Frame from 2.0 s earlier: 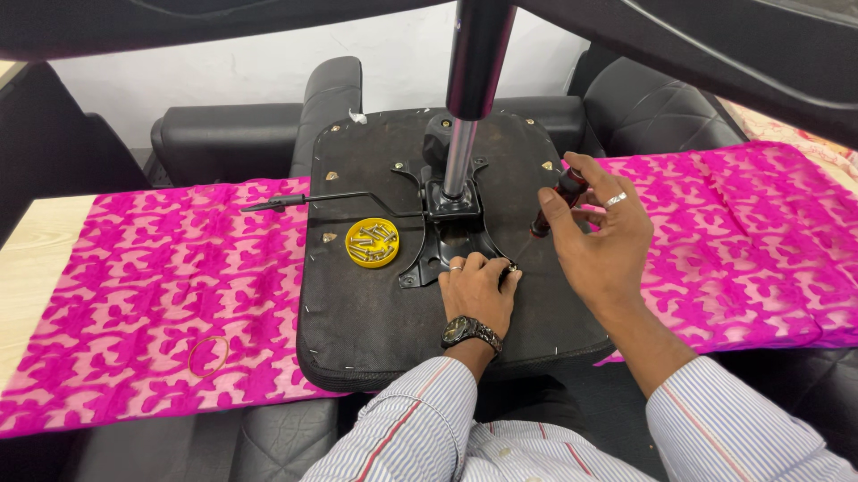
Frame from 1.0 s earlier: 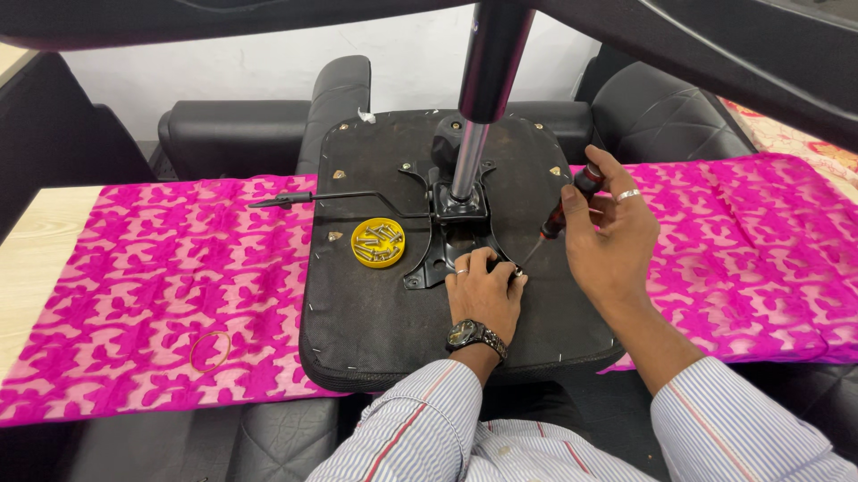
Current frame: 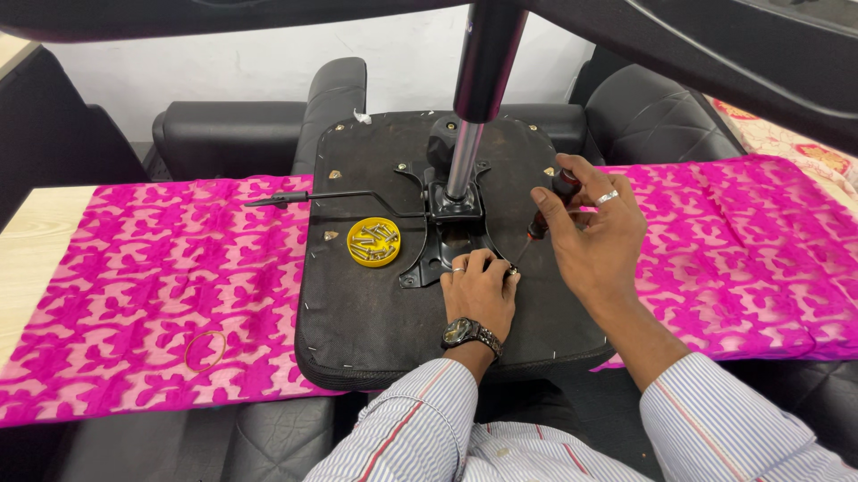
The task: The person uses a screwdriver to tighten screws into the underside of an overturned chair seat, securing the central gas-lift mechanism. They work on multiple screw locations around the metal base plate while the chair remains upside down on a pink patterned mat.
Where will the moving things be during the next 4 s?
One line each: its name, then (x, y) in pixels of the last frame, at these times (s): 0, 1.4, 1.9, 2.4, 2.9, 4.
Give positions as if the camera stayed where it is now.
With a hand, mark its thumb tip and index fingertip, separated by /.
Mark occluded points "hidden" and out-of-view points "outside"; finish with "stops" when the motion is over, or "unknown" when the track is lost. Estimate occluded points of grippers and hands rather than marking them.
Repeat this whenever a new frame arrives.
red and black screwdriver: (543, 220) (544, 211) (529, 206) (535, 209) (545, 221) (537, 216)
right hand: (540, 194)/(560, 161) (555, 181)/(572, 142) (532, 178)/(540, 138) (544, 183)/(551, 147) (559, 190)/(578, 158) (549, 189)/(560, 153)

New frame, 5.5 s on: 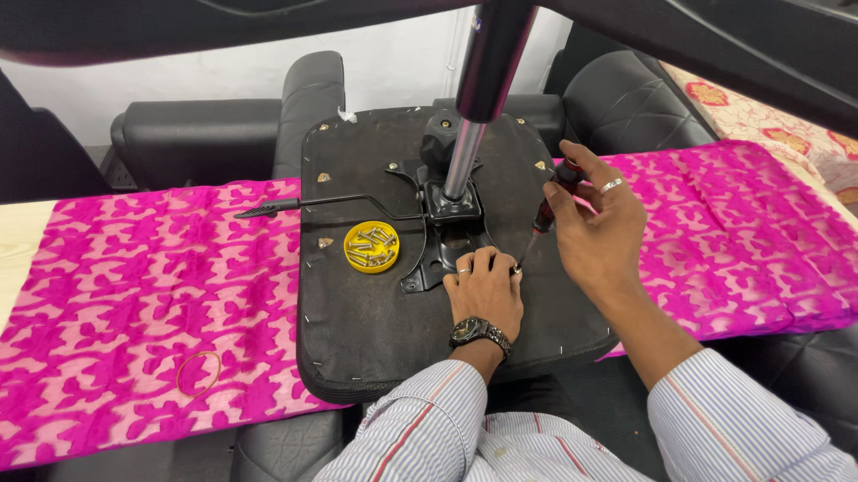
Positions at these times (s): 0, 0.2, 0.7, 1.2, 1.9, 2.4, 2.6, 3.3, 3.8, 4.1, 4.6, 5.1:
red and black screwdriver: (546, 214) (553, 218) (625, 211) (563, 332) (560, 339) stops
round yellow container of screws: (371, 246) (371, 246) (371, 246) (371, 246) (371, 246) (376, 249) (342, 251) (223, 328) (217, 334) stops
small metal screw: (516, 270) (517, 272) (518, 269) (482, 260) hidden hidden hidden hidden hidden hidden hidden hidden
left hand: (518, 276)/(512, 267) (518, 276)/(513, 267) (522, 276)/(516, 272) (486, 265)/(477, 263) (395, 254)/(366, 233) (398, 273)/(350, 235) (370, 271)/(313, 243) (265, 326)/(192, 333) (265, 286)/(202, 289) (377, 299)/(343, 269) (381, 301)/(351, 267) (379, 301)/(351, 267)
right hand: (549, 186)/(563, 148) (556, 199)/(579, 153) (662, 184)/(701, 154) (524, 281)/(526, 276) (520, 286)/(528, 291) stops

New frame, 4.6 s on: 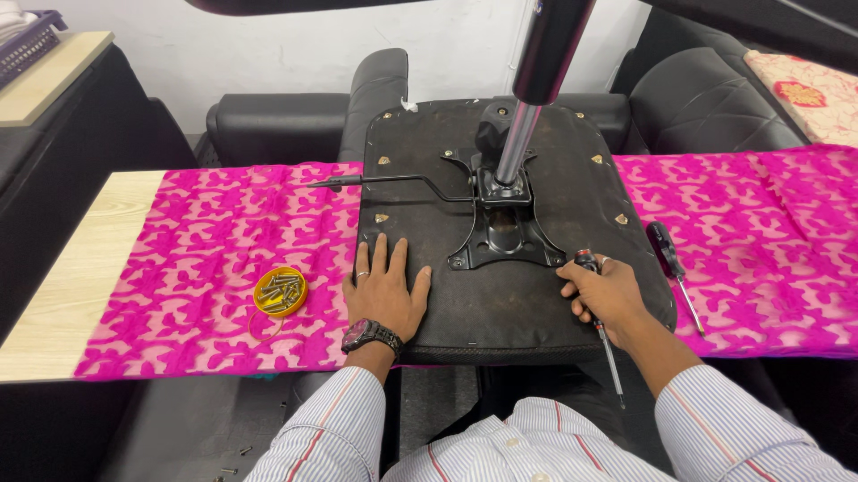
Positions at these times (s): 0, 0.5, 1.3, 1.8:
red and black screwdriver: (598, 323) (598, 322) (599, 325) (575, 247)
left hand: (425, 272)/(400, 240) (424, 272)/(400, 240) (423, 273)/(398, 240) (463, 257)/(448, 250)
right hand: (562, 269)/(568, 275) (562, 269)/(567, 274) (565, 259)/(571, 269) (593, 218)/(599, 205)

